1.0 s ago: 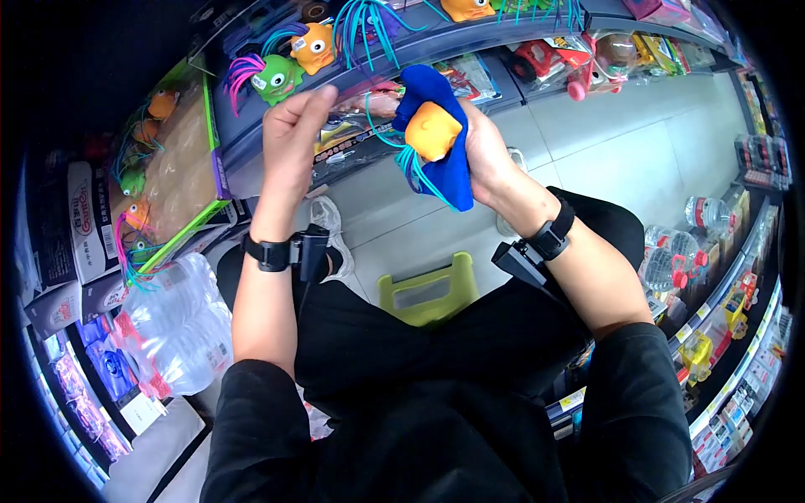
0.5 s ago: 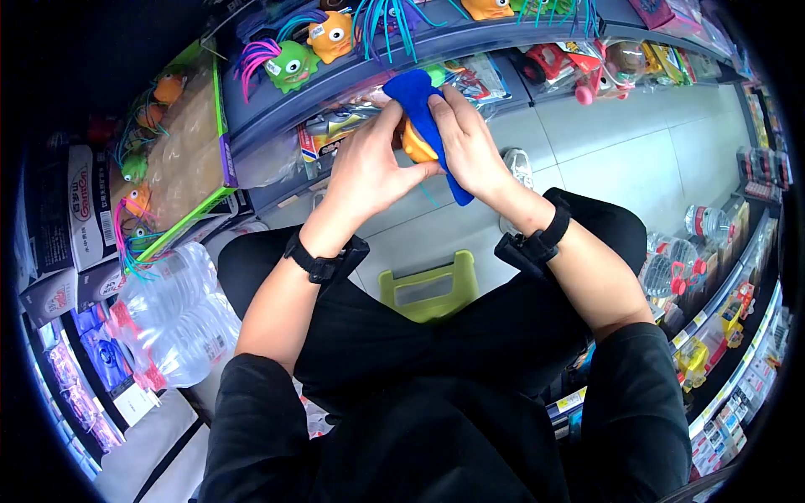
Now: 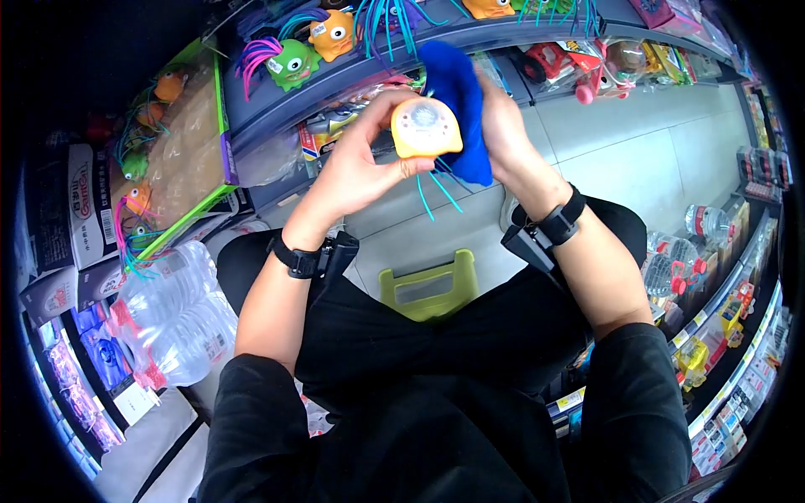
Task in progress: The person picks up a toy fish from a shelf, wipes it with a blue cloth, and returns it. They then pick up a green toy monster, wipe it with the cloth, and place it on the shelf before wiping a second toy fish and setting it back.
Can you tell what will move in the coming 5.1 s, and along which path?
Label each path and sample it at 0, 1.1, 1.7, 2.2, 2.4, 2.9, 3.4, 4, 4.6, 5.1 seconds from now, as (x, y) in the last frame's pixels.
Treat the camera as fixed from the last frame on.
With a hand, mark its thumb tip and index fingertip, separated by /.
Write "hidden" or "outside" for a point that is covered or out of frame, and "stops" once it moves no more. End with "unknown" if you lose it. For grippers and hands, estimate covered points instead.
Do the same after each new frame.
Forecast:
orange toy fish with teal and purple strands: (425, 128) (400, 113) (395, 121) (390, 118) (391, 117) (389, 128) (381, 126) (371, 94) (381, 123) (382, 120)
blue cloth: (462, 111) (440, 132) (419, 135) (426, 127) (429, 124) (410, 114) (410, 120) (436, 112) (420, 127) (423, 131)
left hand: (438, 167)/(424, 103) (421, 131)/(414, 101) (383, 104)/(407, 89) (369, 103)/(404, 85) (357, 97)/(406, 91) (366, 97)/(402, 82) (352, 99)/(395, 89) (338, 82)/(392, 73) (351, 95)/(409, 105) (358, 89)/(410, 93)
right hand: (477, 67)/(442, 86) (447, 88)/(412, 99) (410, 102)/(411, 93) (418, 112)/(413, 88) (425, 109)/(417, 86) (401, 117)/(403, 74) (402, 128)/(391, 96) (431, 73)/(412, 68) (404, 114)/(398, 92) (415, 101)/(397, 97)

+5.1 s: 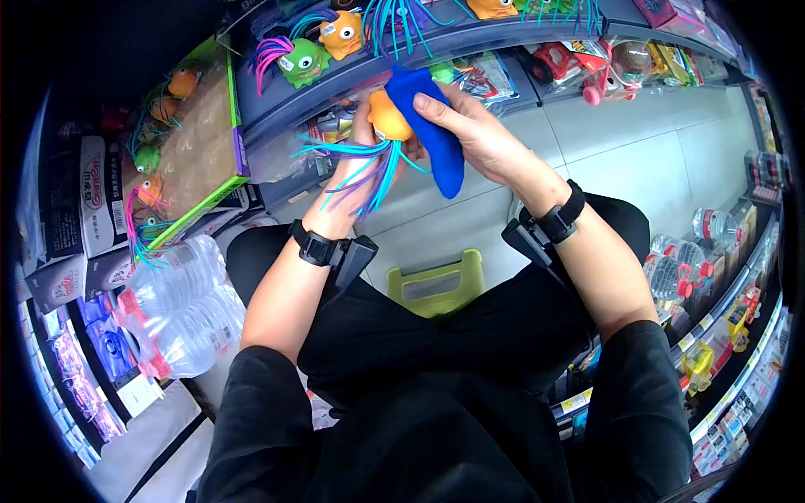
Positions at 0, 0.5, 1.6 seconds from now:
orange toy fish with teal and purple strands: (390, 116) (392, 133) (384, 117)
blue cloth: (429, 126) (428, 132) (411, 122)
right hand: (421, 97)/(405, 94) (406, 124)/(399, 103) (404, 107)/(390, 80)

